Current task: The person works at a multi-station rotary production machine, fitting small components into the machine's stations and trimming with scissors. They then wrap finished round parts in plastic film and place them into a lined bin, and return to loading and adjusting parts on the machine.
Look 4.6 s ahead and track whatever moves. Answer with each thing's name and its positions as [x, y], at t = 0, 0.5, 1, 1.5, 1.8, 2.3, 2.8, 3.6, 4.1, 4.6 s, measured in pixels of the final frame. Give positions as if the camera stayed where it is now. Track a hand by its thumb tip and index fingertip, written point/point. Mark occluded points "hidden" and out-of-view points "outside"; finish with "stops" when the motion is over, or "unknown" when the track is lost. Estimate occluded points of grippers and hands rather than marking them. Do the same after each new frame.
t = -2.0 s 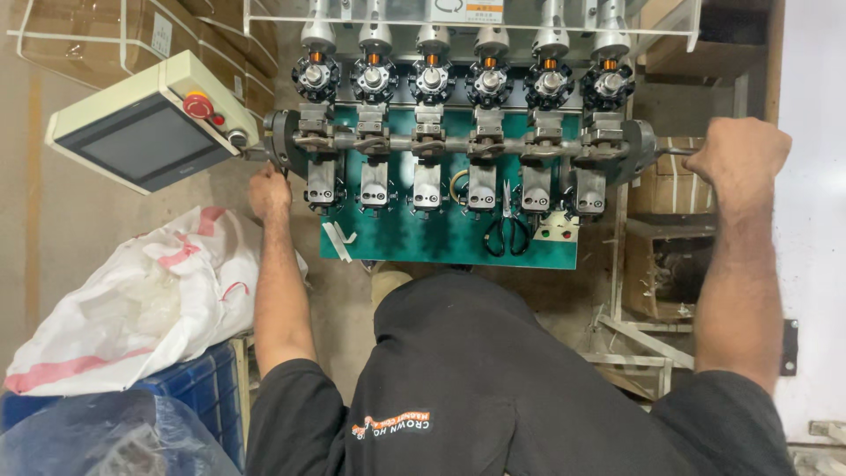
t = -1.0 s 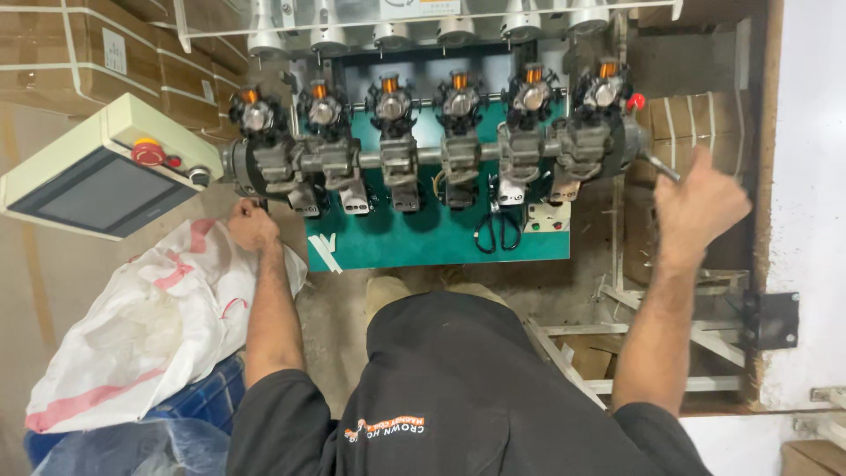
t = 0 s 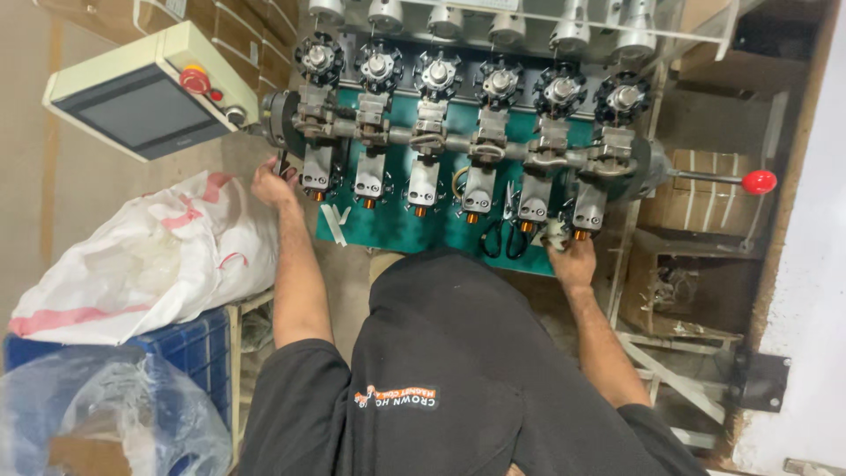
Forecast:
roll of masking tape: [467, 184] [467, 183] [375, 230] [392, 277] [390, 282] [398, 279] [382, 279] [381, 280] [383, 270] [369, 274]
left hand: [261, 157]/[270, 145] [253, 161]/[280, 151] [358, 197]/[381, 212] [395, 262]/[394, 260] [397, 216]/[398, 206] [396, 248]/[400, 239] [392, 214]/[390, 198] [384, 212]/[380, 200] [389, 258]/[385, 255] [380, 210]/[372, 196]
right hand: [546, 234]/[561, 226] [449, 196]/[450, 186] [372, 244]/[373, 238] [386, 264]/[396, 259] [394, 251]/[395, 254] [396, 262]/[395, 256] [389, 249]/[389, 250] [383, 251]/[383, 251] [382, 257]/[379, 245] [378, 249]/[374, 246]

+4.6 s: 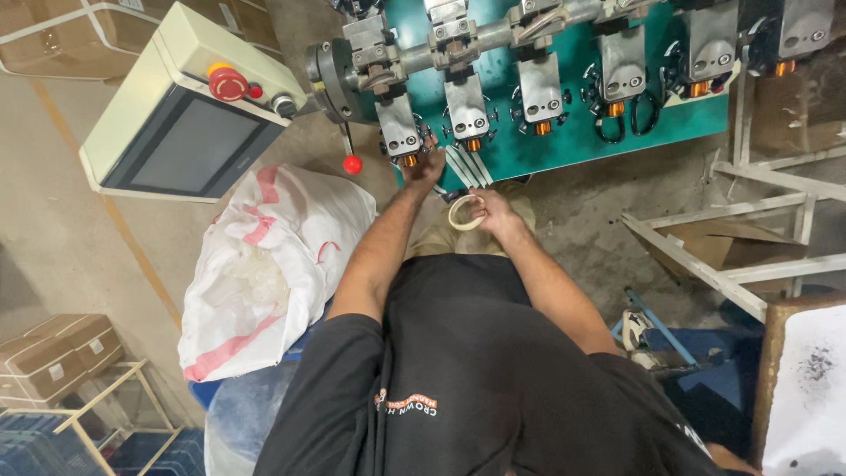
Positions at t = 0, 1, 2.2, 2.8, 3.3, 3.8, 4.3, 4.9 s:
roll of masking tape: [465, 212] [470, 196] [461, 202] [469, 219] [457, 219] [496, 198] [530, 50] [530, 50]
black-handled scissors: [625, 112] [625, 112] [625, 112] [625, 112] [625, 112] [625, 112] [624, 108] [615, 190]
left hand: [455, 137]/[440, 124] [467, 179]/[460, 178] [461, 191]/[455, 191] [440, 156]/[429, 148] [425, 149]/[418, 139] [406, 157]/[390, 158] [349, 215]/[350, 226] [486, 184]/[483, 189]
right hand: [468, 182]/[461, 180] [465, 187]/[467, 173] [456, 197]/[454, 180] [460, 191]/[455, 188] [444, 189]/[444, 191] [492, 186]/[488, 175] [609, 105]/[644, 85] [607, 204]/[619, 215]

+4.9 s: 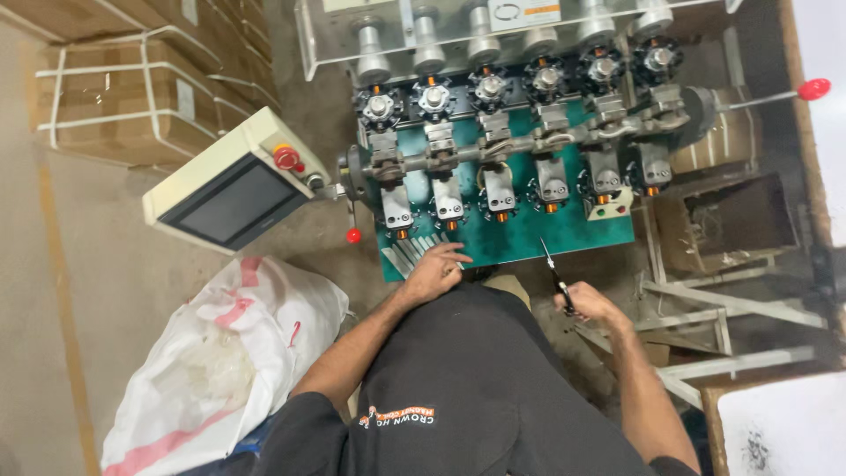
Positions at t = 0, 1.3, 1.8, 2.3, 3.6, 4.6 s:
black-handled scissors: [558, 280] [713, 111] [705, 115] [645, 112] [595, 131] [526, 134]
left hand: [457, 273]/[455, 278] [627, 64]/[622, 64] [615, 96]/[614, 88] [570, 78]/[565, 81] [508, 81]/[508, 78] [471, 91]/[471, 89]
right hand: [555, 298]/[565, 307] [717, 129]/[722, 116] [709, 132]/[706, 116] [643, 131]/[643, 120] [604, 146]/[606, 135] [537, 148]/[546, 135]

